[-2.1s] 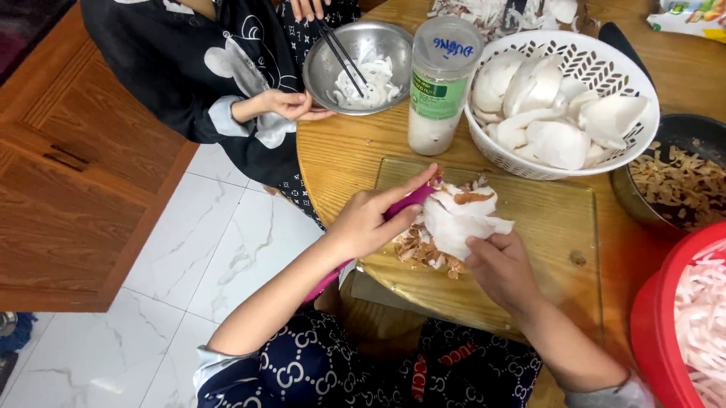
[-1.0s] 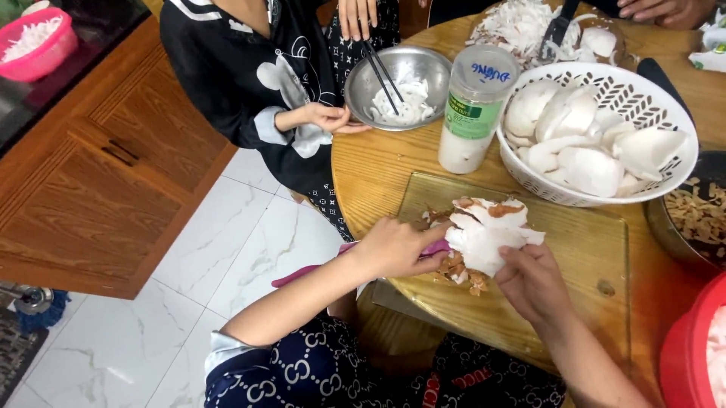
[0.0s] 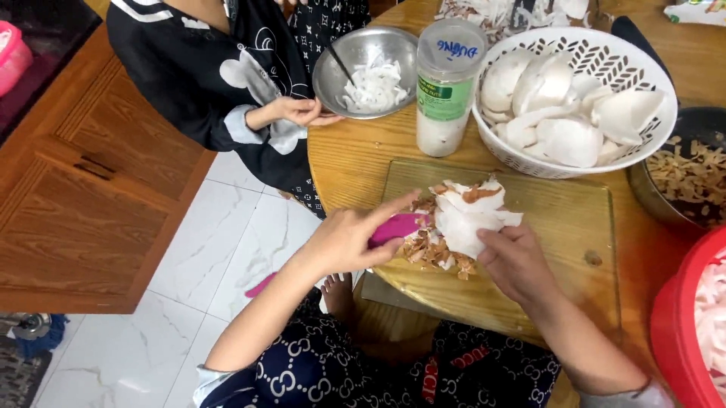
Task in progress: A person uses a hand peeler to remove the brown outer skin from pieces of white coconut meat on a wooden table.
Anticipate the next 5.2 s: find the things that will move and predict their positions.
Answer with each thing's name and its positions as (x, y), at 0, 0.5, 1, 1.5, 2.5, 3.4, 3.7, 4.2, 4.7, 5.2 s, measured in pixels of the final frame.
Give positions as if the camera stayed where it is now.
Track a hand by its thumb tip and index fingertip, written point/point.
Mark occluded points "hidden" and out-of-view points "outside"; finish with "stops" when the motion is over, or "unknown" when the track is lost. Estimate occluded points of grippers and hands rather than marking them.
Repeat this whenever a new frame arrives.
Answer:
magenta peeling knife: (391, 229) (420, 239) (410, 226) (402, 214) (402, 226) (429, 236) (439, 238) (444, 236) (414, 214) (400, 207)
jagged white coconut piece: (471, 219) (476, 234) (451, 243) (458, 235) (473, 215) (483, 222) (484, 229) (484, 235) (471, 231) (472, 224)
left hand: (399, 245)/(420, 203) (432, 246)/(461, 213) (421, 229)/(447, 201) (415, 228)/(434, 188) (412, 245)/(422, 178) (439, 258)/(446, 187) (450, 258)/(465, 193) (457, 247)/(481, 195) (427, 220)/(446, 182) (414, 217)/(426, 171)
right hand: (477, 236)/(473, 218) (465, 241)/(456, 232) (457, 245)/(446, 233) (471, 225)/(455, 204) (504, 196)/(471, 179) (504, 215)/(481, 188) (487, 230)/(480, 201) (486, 235)/(480, 207) (486, 231)/(475, 202) (496, 218)/(478, 192)

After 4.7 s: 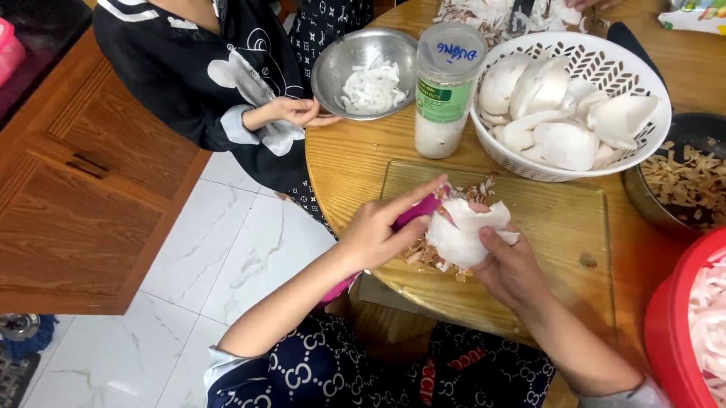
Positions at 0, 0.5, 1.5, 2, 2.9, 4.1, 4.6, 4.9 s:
magenta peeling knife: (411, 213) (397, 206) (407, 235) (408, 252) (423, 247) (427, 244) (407, 243) (409, 255)
jagged white coconut piece: (466, 231) (468, 223) (499, 203) (518, 116) (519, 125) stops
left hand: (424, 219)/(443, 181) (411, 216)/(423, 170) (418, 243)/(442, 215) (418, 261)/(443, 231) (430, 257)/(456, 221) (428, 257)/(454, 208) (406, 260)/(424, 201) (408, 270)/(424, 210)
right hand: (482, 230)/(471, 202) (491, 218)/(474, 192) (522, 193)/(523, 167) (461, 203)/(474, 145) (440, 239)/(440, 216) (453, 217)/(464, 210) (458, 221)/(458, 216) (466, 208)/(462, 183)

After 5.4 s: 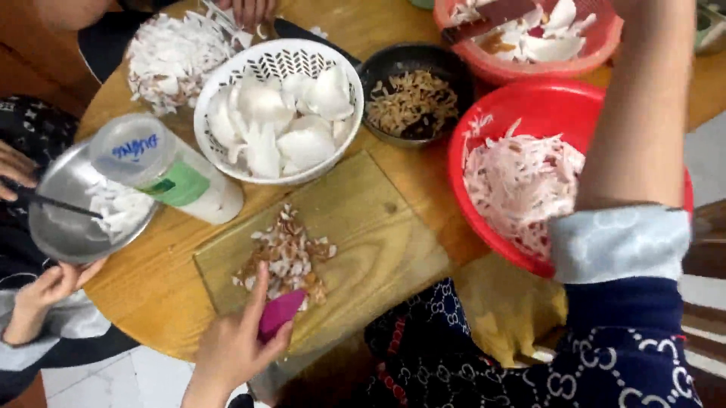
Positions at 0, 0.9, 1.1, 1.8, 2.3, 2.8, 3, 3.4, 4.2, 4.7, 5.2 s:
magenta peeling knife: (278, 313) (268, 295) (273, 312) outside (228, 351) (237, 331) (239, 326) (222, 324) (230, 325) (201, 334) (220, 341)
coconut piece with brown skin patch: hidden (525, 23) outside (262, 301) (245, 268) (269, 257) (270, 255) (265, 251) (272, 256) (273, 261) (269, 264)
left hand: (288, 325)/(263, 267) (280, 306)/(252, 250) (287, 324)/(260, 264) outside/(264, 370) (246, 356)/(215, 306) (252, 334)/(244, 295) (250, 326)/(246, 289) (238, 324)/(232, 287) (245, 328)/(230, 286) (222, 334)/(207, 294) (239, 342)/(225, 298)
right hand: (555, 48)/(551, 45) (524, 14)/(539, 19) outside (268, 297)/(256, 282) (258, 259)/(246, 274) (285, 258)/(266, 252) (288, 255)/(268, 247) (282, 252)/(261, 246) (287, 259)/(265, 249) (290, 260)/(268, 252) (285, 268)/(261, 259)

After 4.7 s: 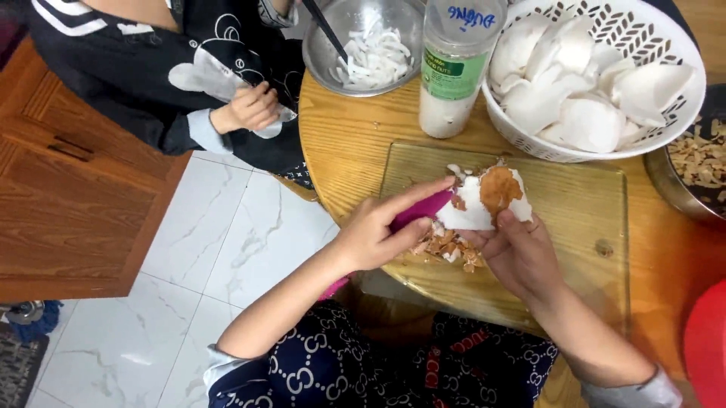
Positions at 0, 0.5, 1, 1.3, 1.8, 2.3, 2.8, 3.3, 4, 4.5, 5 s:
magenta peeling knife: (416, 210) (427, 229) (424, 229) (428, 230) (424, 220) (427, 228) (429, 224) (432, 227) (462, 240) (477, 237) (459, 217)
coconut piece with brown skin patch: (488, 199) (488, 199) (488, 199) (489, 199) (484, 199) (491, 193) (491, 190) (497, 190) (487, 191) (497, 188) (494, 195)
left hand: (427, 224)/(453, 184) (437, 242)/(463, 199) (433, 244)/(460, 189) (434, 246)/(461, 194) (431, 233)/(459, 191) (432, 236)/(453, 206) (431, 238)/(450, 181) (431, 247)/(437, 186) (464, 255)/(493, 208) (481, 247)/(512, 212) (468, 235)/(500, 194)
right hand: (504, 211)/(491, 188) (498, 214)/(485, 189) (505, 214)/(486, 185) (505, 216)/(487, 187) (500, 212)/(483, 187) (520, 191)/(494, 175) (516, 181)/(486, 176) (520, 190)/(506, 216) (538, 200)/(492, 167) (554, 201)/(512, 164) (547, 212)/(504, 172)

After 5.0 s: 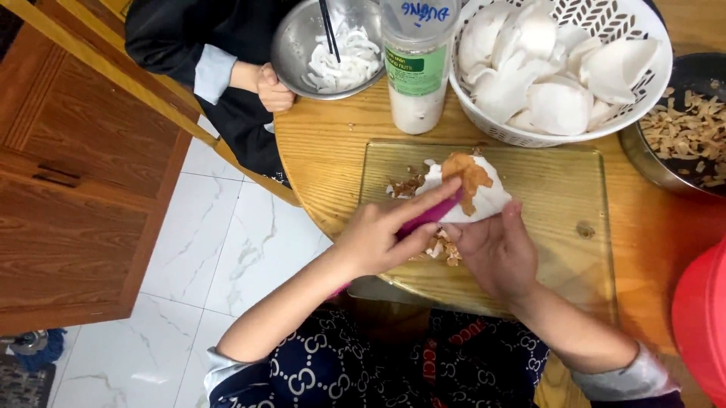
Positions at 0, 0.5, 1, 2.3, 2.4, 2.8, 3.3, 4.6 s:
magenta peeling knife: (425, 214) (443, 233) (451, 228) (432, 224) (432, 223) (435, 219) (404, 203) (406, 212)
coconut piece with brown skin patch: (465, 188) (466, 185) (472, 181) (469, 189) (470, 189) (470, 189) (463, 193) (458, 204)
left hand: (437, 231)/(463, 188) (445, 247)/(473, 197) (454, 238)/(478, 201) (436, 238)/(461, 195) (435, 238)/(461, 195) (438, 228)/(460, 195) (416, 212)/(433, 173) (417, 223)/(439, 184)
right hand: (517, 200)/(473, 163) (508, 198)/(476, 175) (520, 193)/(483, 170) (487, 208)/(484, 226) (488, 210)/(483, 229) (488, 206)/(478, 213) (479, 201)/(466, 194) (453, 225)/(448, 208)

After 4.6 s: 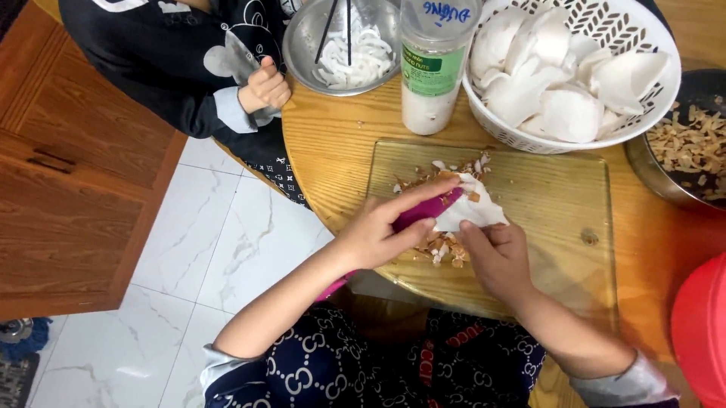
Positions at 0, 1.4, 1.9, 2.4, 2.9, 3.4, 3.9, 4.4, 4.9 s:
magenta peeling knife: (422, 211) (416, 201) (433, 229) (420, 214) (391, 219) (391, 223) (386, 210) (384, 220) (392, 225)
coconut piece with brown skin patch: (470, 206) (468, 210) (478, 196) (473, 196) (451, 205) (449, 214) (445, 214) (441, 216) (450, 219)
left hand: (432, 223)/(457, 184) (429, 213)/(449, 166) (436, 240)/(462, 189) (430, 220)/(456, 185) (396, 230)/(409, 192) (399, 229)/(409, 200) (398, 217)/(407, 194) (399, 228)/(406, 193) (403, 229)/(415, 199)
right hand: (463, 227)/(459, 209) (470, 226)/(468, 208) (487, 211)/(481, 190) (482, 203)/(474, 187) (460, 211)/(449, 199) (455, 217)/(444, 209) (450, 217)/(441, 212) (449, 222)/(438, 211) (452, 233)/(446, 224)

